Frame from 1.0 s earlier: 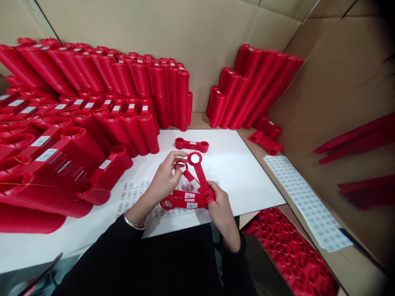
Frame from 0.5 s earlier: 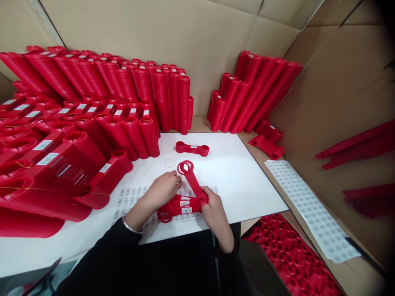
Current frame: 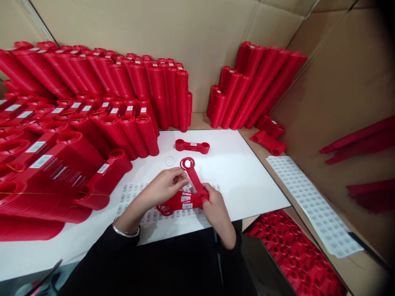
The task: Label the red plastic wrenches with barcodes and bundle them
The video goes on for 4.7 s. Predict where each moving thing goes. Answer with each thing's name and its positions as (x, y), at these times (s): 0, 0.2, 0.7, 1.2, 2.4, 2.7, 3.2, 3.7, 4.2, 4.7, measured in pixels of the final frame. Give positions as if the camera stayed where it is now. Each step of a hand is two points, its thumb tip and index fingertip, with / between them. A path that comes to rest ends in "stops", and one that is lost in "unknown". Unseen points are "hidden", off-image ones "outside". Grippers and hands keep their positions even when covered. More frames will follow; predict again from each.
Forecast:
bunch of red plastic wrenches: (188, 195) (186, 197) (185, 199) (185, 199) (184, 208) (185, 205) (195, 200) (196, 199) (194, 200) (188, 203)
left hand: (189, 181)/(186, 186) (193, 180)/(190, 186) (193, 180)/(191, 186) (192, 180)/(190, 186) (188, 169)/(187, 157) (178, 168)/(181, 161) (175, 192)/(185, 191) (167, 192)/(172, 179) (164, 206)/(157, 182) (153, 197)/(138, 195)
right hand: (205, 200)/(195, 190) (204, 201)/(193, 191) (203, 202)/(193, 191) (204, 204)/(193, 192) (204, 211)/(191, 197) (204, 208)/(192, 193) (211, 206)/(204, 187) (212, 202)/(206, 187) (209, 201)/(203, 190) (204, 203)/(198, 191)

